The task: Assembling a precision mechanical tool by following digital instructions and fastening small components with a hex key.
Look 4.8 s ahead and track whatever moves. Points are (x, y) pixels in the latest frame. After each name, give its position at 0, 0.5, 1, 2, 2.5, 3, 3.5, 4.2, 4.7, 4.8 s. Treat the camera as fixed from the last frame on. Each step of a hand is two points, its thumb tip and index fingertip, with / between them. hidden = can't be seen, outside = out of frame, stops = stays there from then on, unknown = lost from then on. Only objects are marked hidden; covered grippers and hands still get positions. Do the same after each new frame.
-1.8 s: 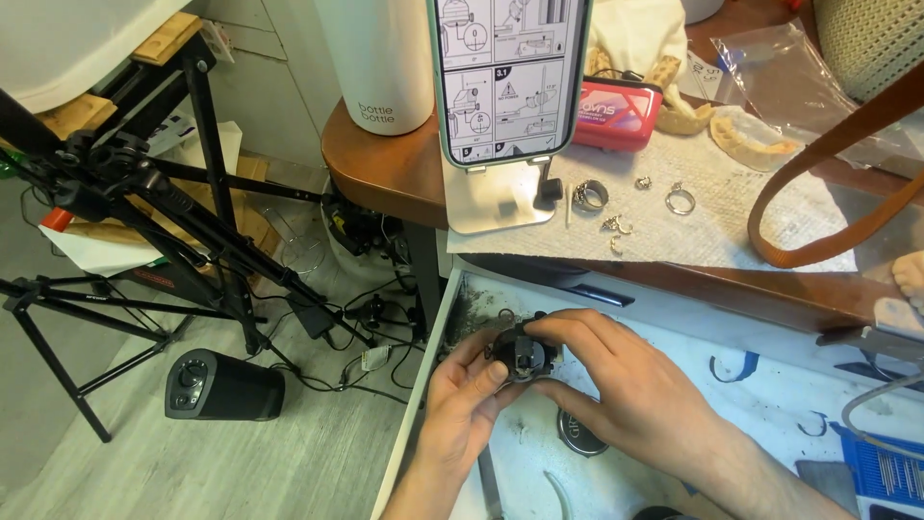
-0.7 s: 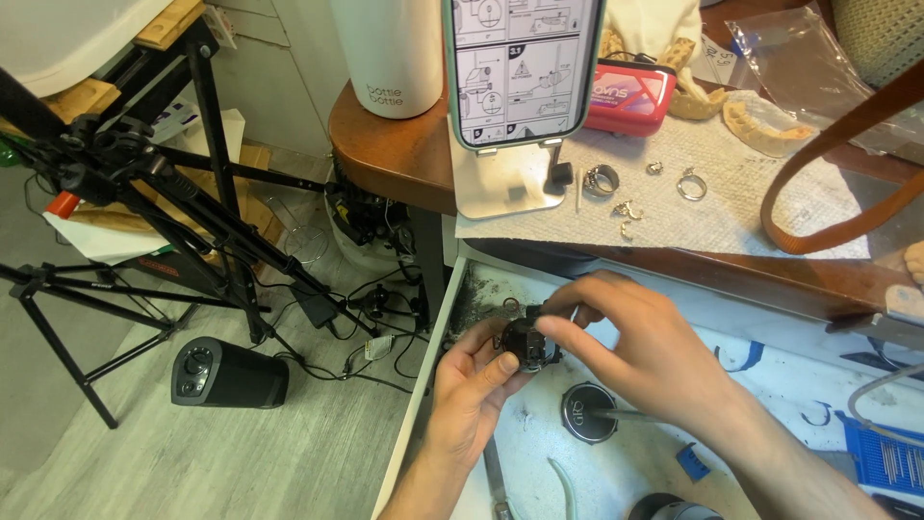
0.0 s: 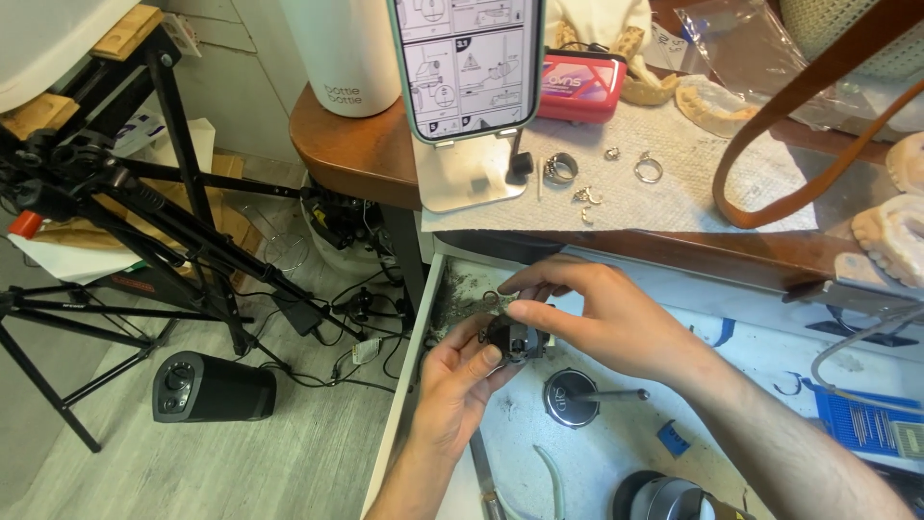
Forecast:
right hand: (510, 308)/(504, 300) (523, 306)/(498, 294) (512, 352)/(540, 353) (517, 363)/(527, 348) (518, 364)/(520, 356) stops

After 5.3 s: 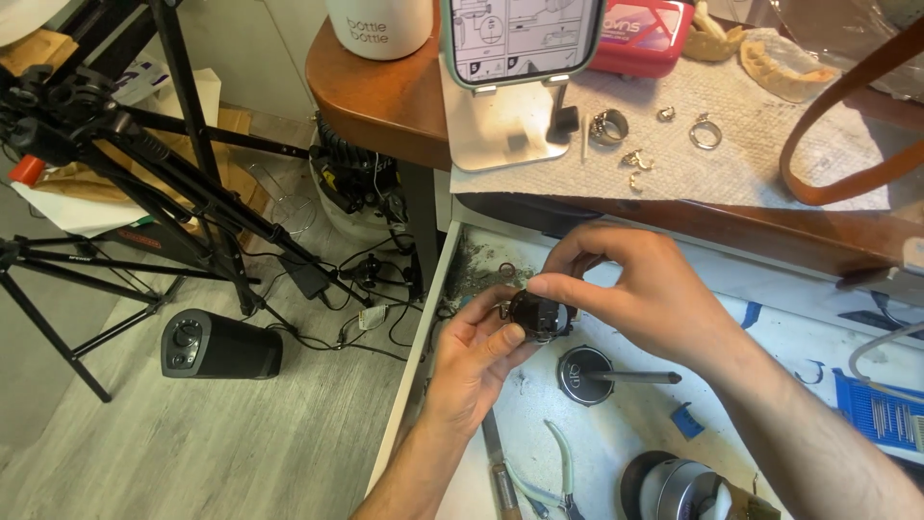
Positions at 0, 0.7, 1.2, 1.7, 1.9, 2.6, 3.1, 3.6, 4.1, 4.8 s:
right hand: (533, 284)/(546, 287) (550, 277)/(523, 270) (547, 282)/(525, 270) (544, 283)/(525, 282) (543, 283)/(529, 283) (531, 288)/(550, 292) (554, 285)/(539, 291) (543, 290)/(548, 293) (548, 293)/(549, 297) (543, 292)/(558, 292)

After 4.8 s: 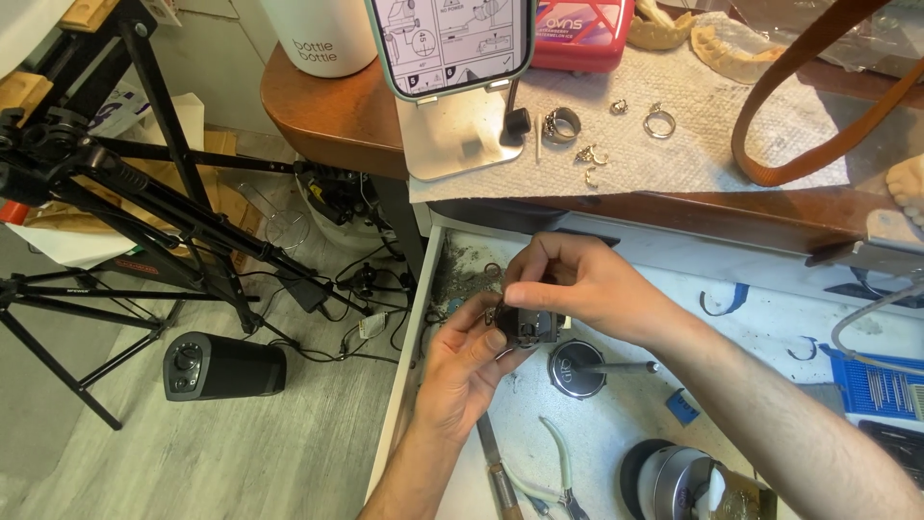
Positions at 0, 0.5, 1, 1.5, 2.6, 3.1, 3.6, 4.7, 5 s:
right hand: (510, 293)/(526, 292) (523, 296)/(529, 297) (526, 298)/(511, 304) (518, 301)/(536, 297) (515, 298)/(537, 299) (511, 293)/(545, 290) (508, 285)/(537, 291) (538, 301)/(520, 298) (534, 299)/(523, 299)

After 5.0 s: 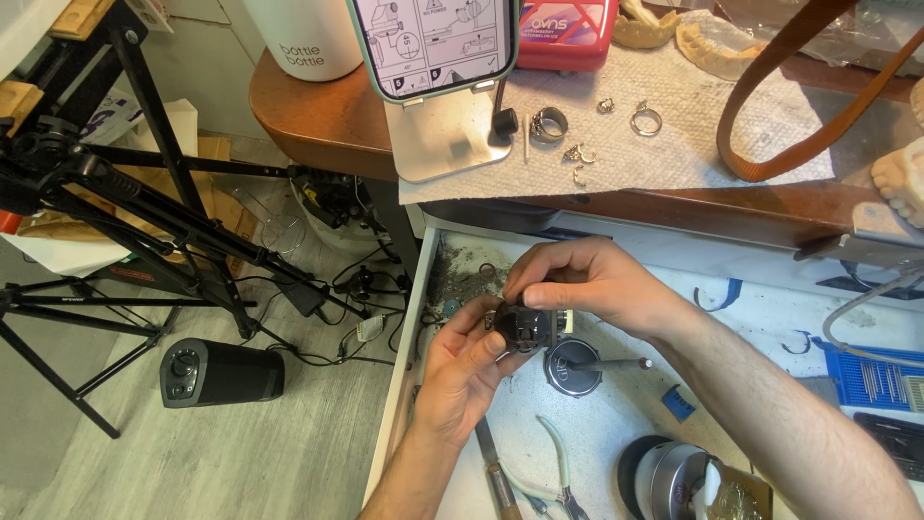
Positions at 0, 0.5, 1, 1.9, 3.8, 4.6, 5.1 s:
black graver sharpening fixture with dial: (527, 325) (528, 328) (533, 334) (577, 334) hidden (824, 359) (836, 391)
left hand: (500, 338)/(500, 301) (503, 340)/(501, 300) (508, 349)/(507, 305) (530, 366)/(526, 306) (572, 139)/(527, 28) outside/(857, 380) (884, 512)/(832, 354)
right hand: (527, 298)/(516, 297) (526, 301)/(520, 299) (538, 314)/(525, 306) (609, 389)/(598, 289) unknown

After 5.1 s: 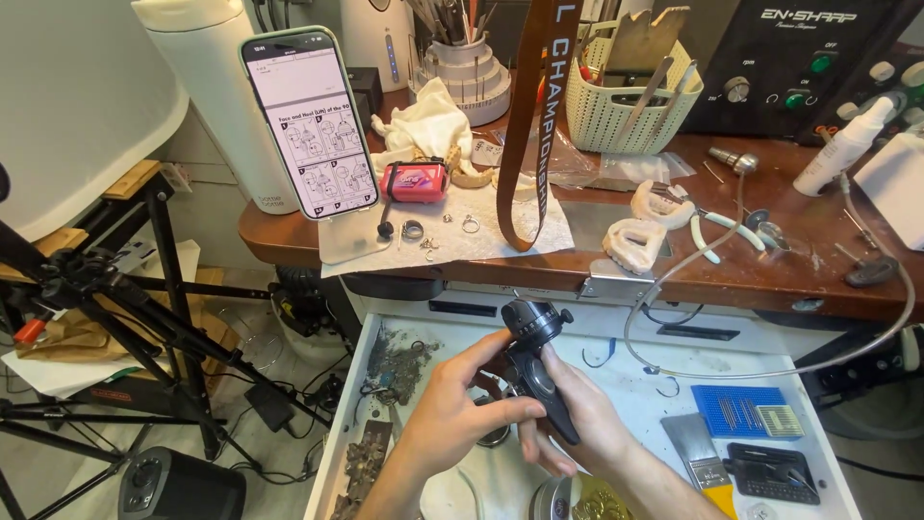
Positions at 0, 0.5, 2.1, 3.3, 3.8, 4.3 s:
left hand: (541, 406)/(533, 334) (511, 366)/(527, 335) (513, 359)/(518, 351) (524, 364)/(515, 363) stops
right hand: (545, 347)/(526, 432) (527, 361)/(515, 387) unknown

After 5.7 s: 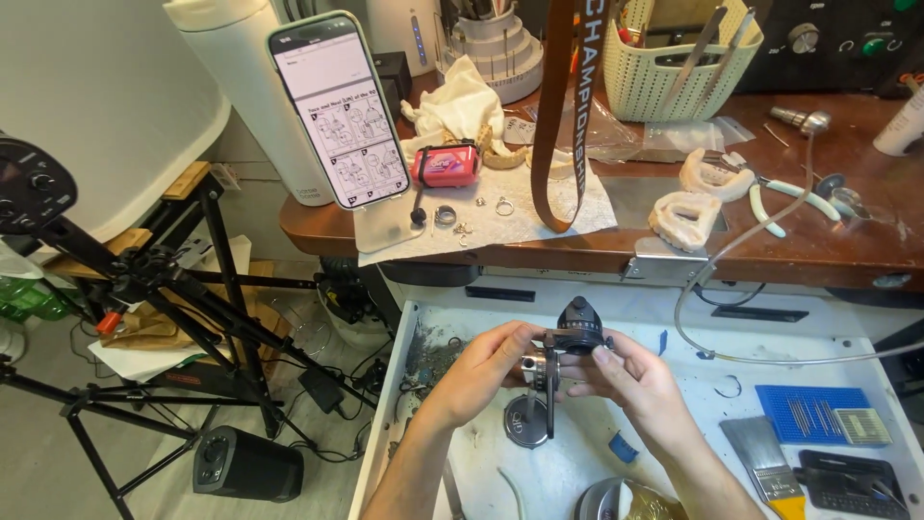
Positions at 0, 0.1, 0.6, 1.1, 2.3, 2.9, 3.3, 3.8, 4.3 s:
left hand: (530, 329)/(561, 339) (533, 341)/(561, 337) (522, 393)/(544, 341) (515, 398)/(544, 340) (522, 392)/(523, 369) (527, 400)/(527, 373) (518, 398)/(520, 374) (520, 402)/(519, 378) (520, 403)/(523, 386)

